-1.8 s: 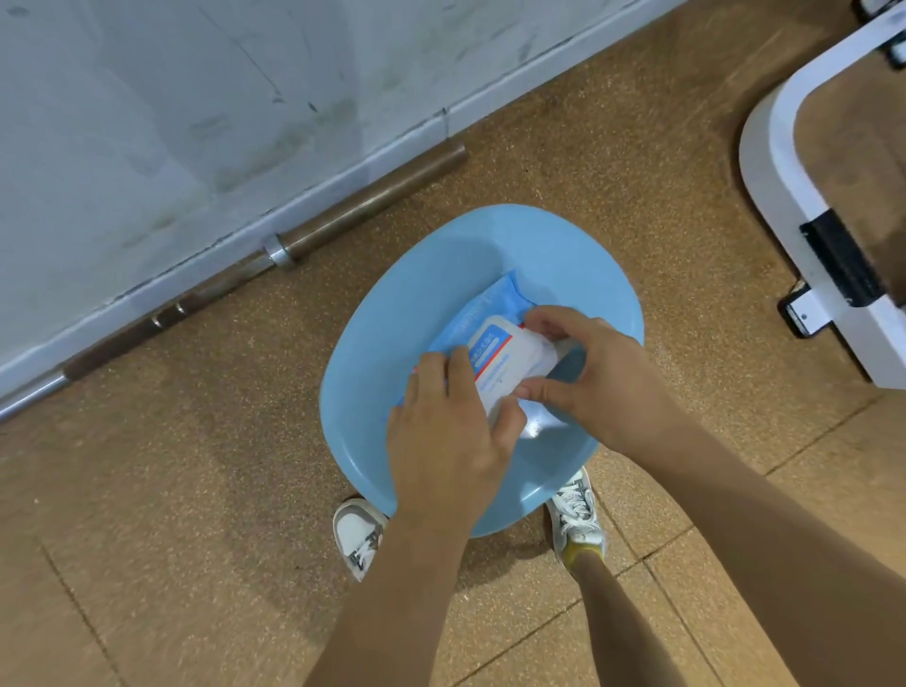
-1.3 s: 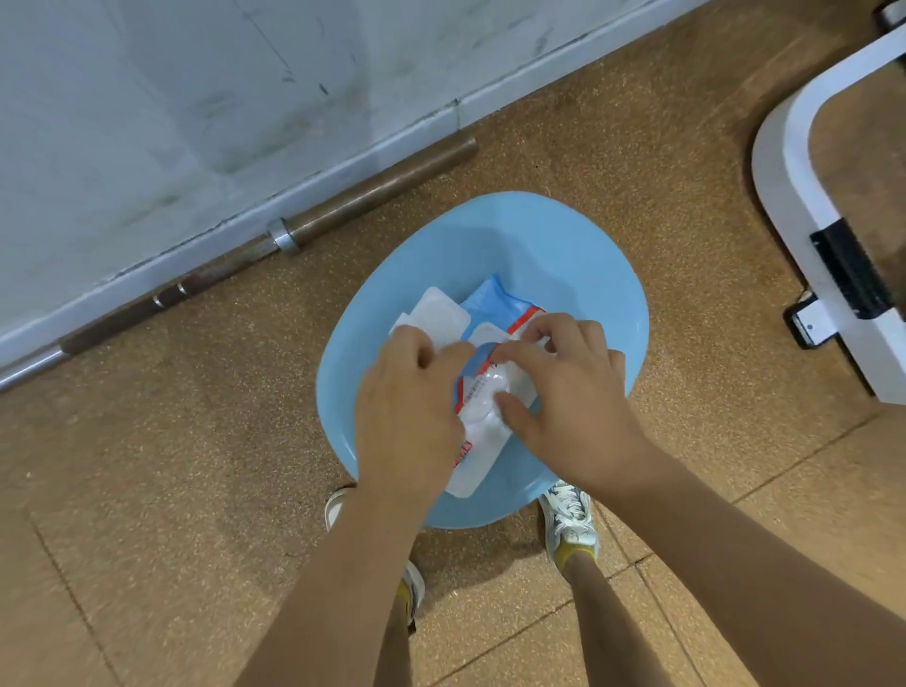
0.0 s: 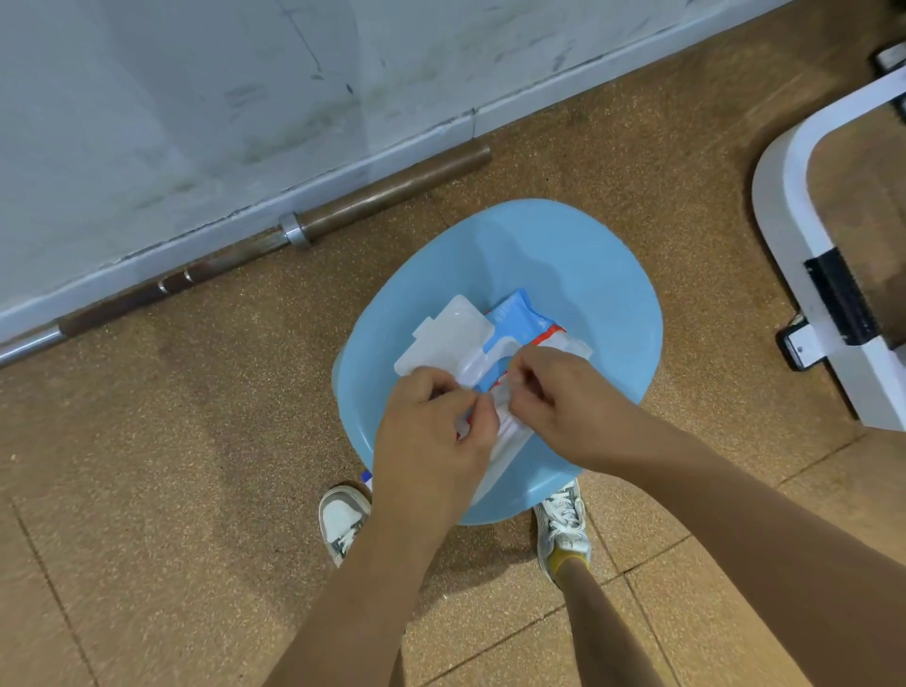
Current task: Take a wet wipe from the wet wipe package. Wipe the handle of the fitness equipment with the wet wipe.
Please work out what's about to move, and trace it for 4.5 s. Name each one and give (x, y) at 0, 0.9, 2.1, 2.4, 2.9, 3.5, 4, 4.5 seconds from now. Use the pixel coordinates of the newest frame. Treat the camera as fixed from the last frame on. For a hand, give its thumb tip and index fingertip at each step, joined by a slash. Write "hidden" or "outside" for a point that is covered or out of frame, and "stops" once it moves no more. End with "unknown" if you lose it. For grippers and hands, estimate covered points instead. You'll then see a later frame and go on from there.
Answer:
blue and white wet wipe package: (490, 385) (502, 383) (506, 376) stops
white wet wipe: hidden (561, 339) (662, 367) (745, 339) hidden hidden hidden hidden
left hand: (487, 394)/(483, 419) (525, 394)/(517, 372) (496, 375)/(450, 294) (548, 432)/(521, 395) unknown
right hand: (504, 385)/(521, 397) (578, 319)/(577, 316) (696, 353)/(679, 367) (760, 335)/(745, 342) unknown

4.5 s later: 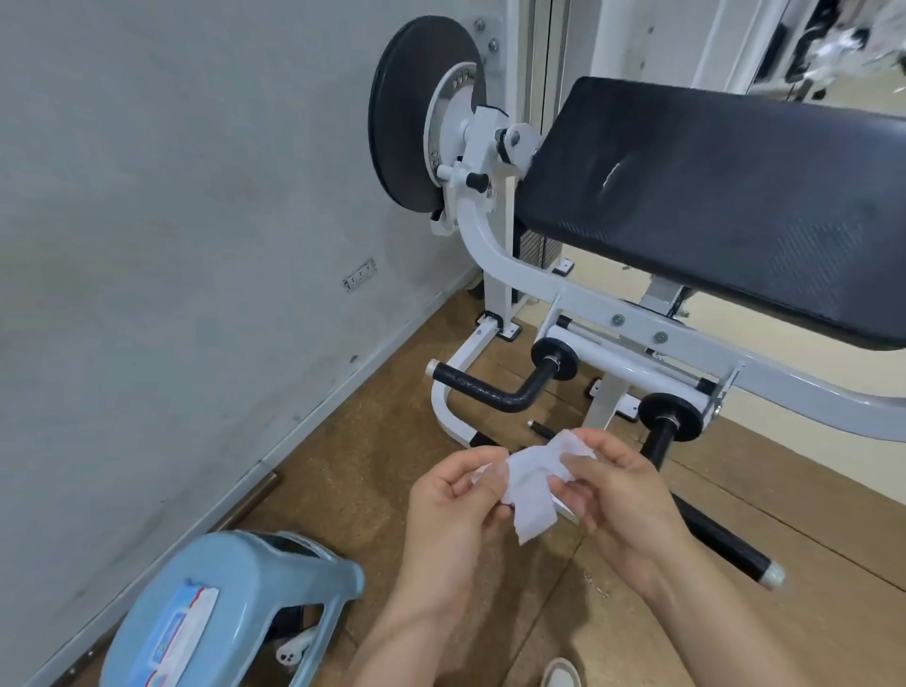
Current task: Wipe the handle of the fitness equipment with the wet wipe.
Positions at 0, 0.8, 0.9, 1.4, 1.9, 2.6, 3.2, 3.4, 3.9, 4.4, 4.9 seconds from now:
white wet wipe: (537, 479) (442, 356) (441, 355) (452, 369) (444, 346) (452, 377) (453, 367) (464, 377) (475, 369) (507, 389) (516, 380)
left hand: (506, 465)/(516, 459) (434, 365)/(451, 331) (433, 362)/(451, 334) (431, 365)/(444, 350) (433, 365)/(449, 351) (444, 386)/(454, 374) (439, 376)/(456, 365) (440, 376)/(457, 354) (454, 382)/(468, 375) (467, 388)/(481, 380) (494, 399)/(515, 379)
right hand: (557, 456)/(553, 440) (443, 367)/(445, 347) (445, 368)/(445, 355) (464, 375)/(457, 374) (437, 371)/(436, 363) (456, 389)/(459, 374) (444, 377)/(450, 369) (469, 393)/(468, 384) (465, 381)/(467, 383) (510, 413)/(509, 393) (525, 396)/(518, 388)

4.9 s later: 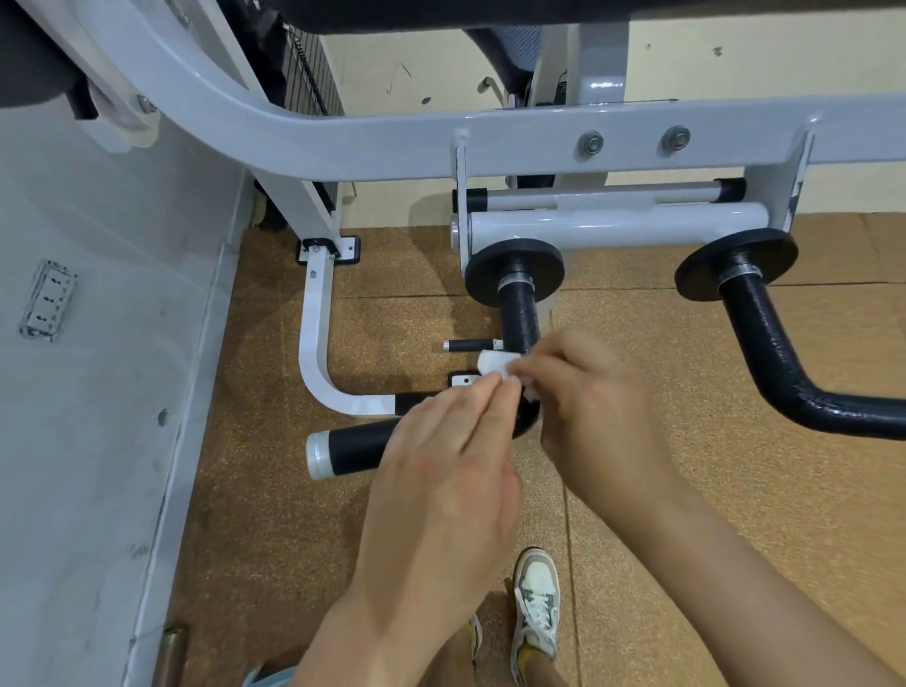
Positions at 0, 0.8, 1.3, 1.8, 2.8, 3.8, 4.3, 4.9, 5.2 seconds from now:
white wet wipe: (500, 367) (510, 359) (507, 287) (505, 285) (561, 288) (508, 298) (498, 310) (497, 362) (503, 378)
left hand: (507, 449)/(511, 374) (521, 414)/(522, 382) (523, 419)/(516, 411) (518, 399)/(517, 408) (569, 310)/(567, 277) (518, 285)/(507, 281) (499, 297)/(500, 296) (508, 344)/(500, 349) (522, 372)/(504, 367)
right hand: (537, 388)/(514, 379) (525, 383)/(511, 373) (530, 292)/(513, 289) (528, 293)/(509, 290) (568, 311)/(563, 275) (548, 355)/(524, 324) (534, 353)/(530, 324) (526, 359)/(534, 326) (526, 360)/(532, 325)

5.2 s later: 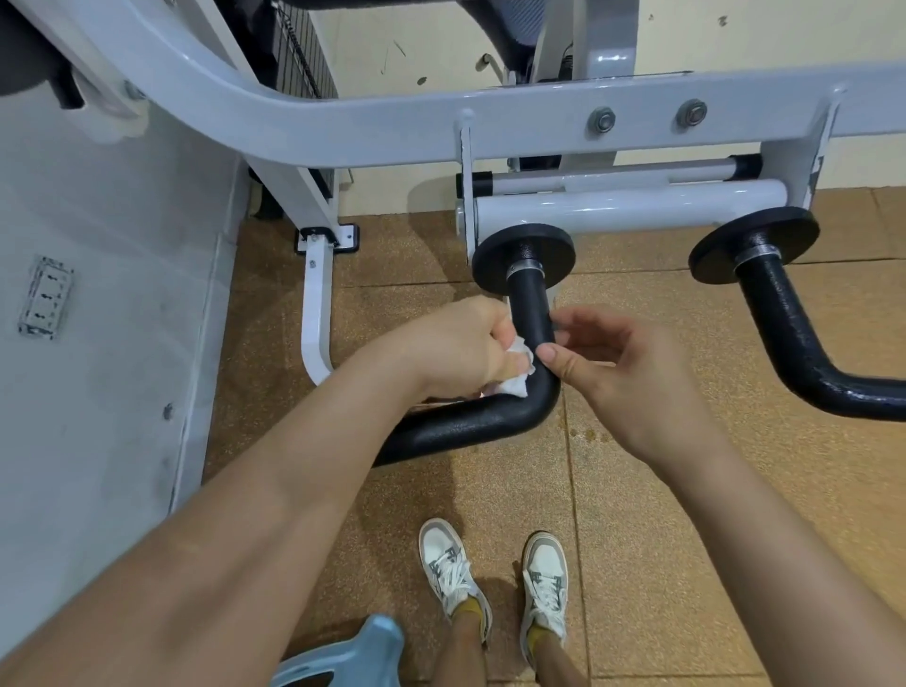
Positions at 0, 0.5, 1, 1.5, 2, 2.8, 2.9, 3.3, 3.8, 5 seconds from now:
white wet wipe: (515, 370) (397, 424) (319, 435) (384, 505) (385, 469) (504, 446) (502, 446) (543, 435) (564, 328) (553, 263)
left hand: (535, 363)/(517, 359) (429, 392)/(409, 409) (323, 414)/(317, 416) (328, 566)/(371, 511) (348, 484)/(359, 444) (412, 447)/(429, 431) (436, 442)/(448, 428) (507, 404)/(522, 388) (537, 366)/(546, 340) (533, 310)/(549, 265)
right hand: (539, 351)/(544, 315) (541, 345)/(529, 316) (523, 417)/(513, 373) (370, 519)/(355, 515) (359, 490)/(351, 449) (484, 456)/(496, 427) (491, 460)/(509, 432) (531, 448)/(530, 425) (560, 354)/(552, 341) (552, 265)/(544, 267)

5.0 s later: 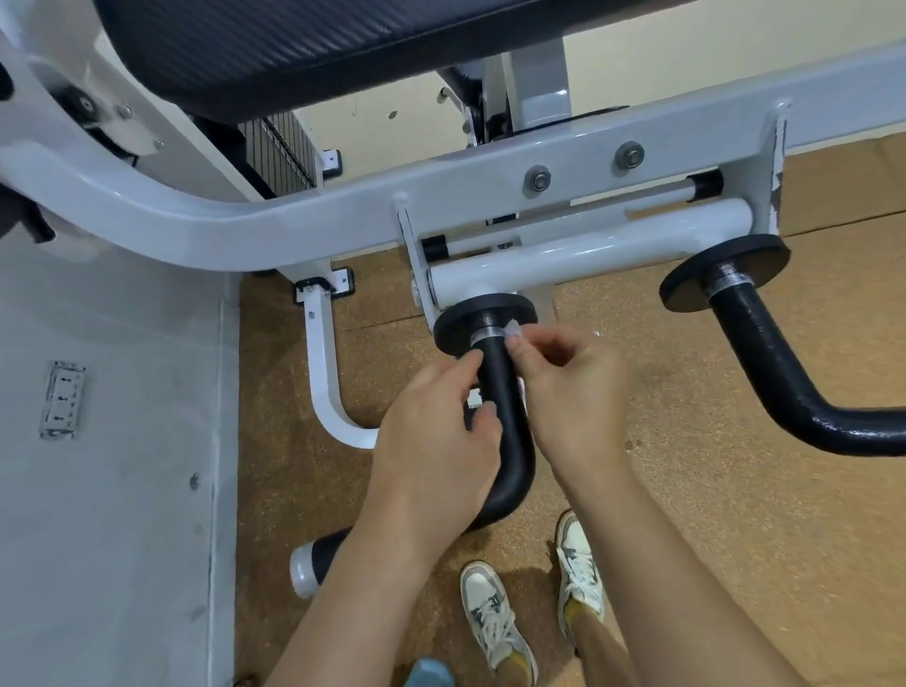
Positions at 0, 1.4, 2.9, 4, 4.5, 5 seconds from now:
white wet wipe: (511, 330) (613, 387) (769, 309) (748, 286) (766, 282) (786, 278)
left hand: (492, 391)/(503, 339) (528, 389)/(548, 392) (769, 308)/(772, 280) (762, 269)/(748, 275) (771, 288)/(784, 280) (776, 293)/(780, 253)
right hand: (510, 332)/(503, 336) (712, 340)/(674, 352) (779, 316)/(757, 305) (831, 377)/(793, 357) (829, 319)/(798, 320) (778, 288)/(759, 270)

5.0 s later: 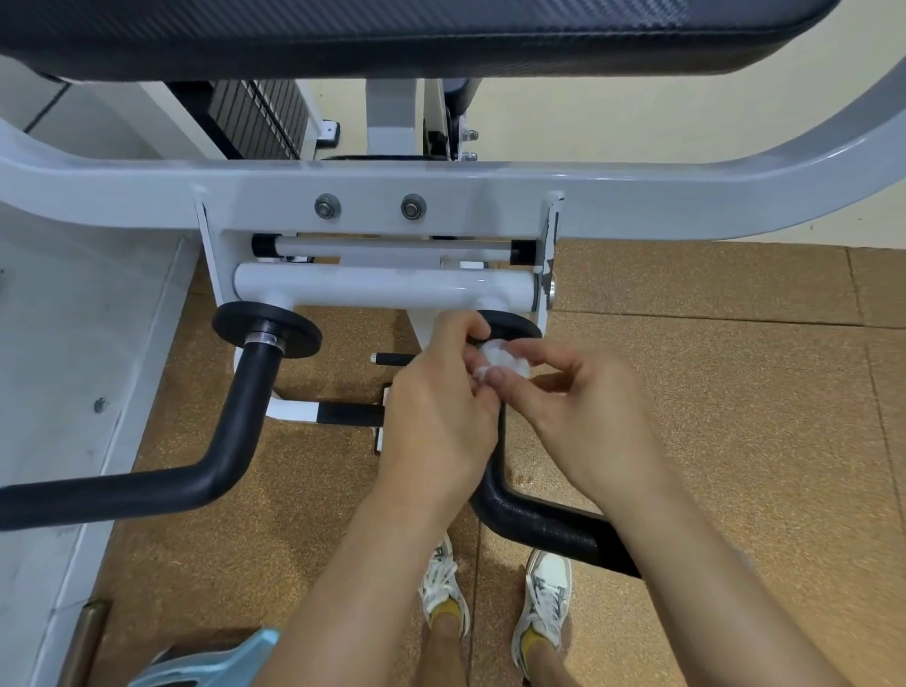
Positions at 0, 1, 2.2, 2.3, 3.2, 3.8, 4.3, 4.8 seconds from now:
white wet wipe: (503, 360) (463, 360) (463, 374) (462, 386) (481, 433) (492, 487) (521, 490) (535, 532)
left hand: (493, 372)/(499, 335) (448, 392)/(459, 358) (440, 403)/(444, 359) (442, 407)/(442, 356) (499, 496)/(454, 466) (493, 474)/(482, 453) (479, 486)/(481, 467) (544, 508)/(531, 496)
right hand: (487, 367)/(493, 346) (504, 401)/(483, 393) (492, 366)/(483, 372) (483, 396)/(477, 402) (486, 418)/(474, 433) (498, 488)/(494, 475) (529, 469)/(515, 478) (562, 502)/(535, 525)

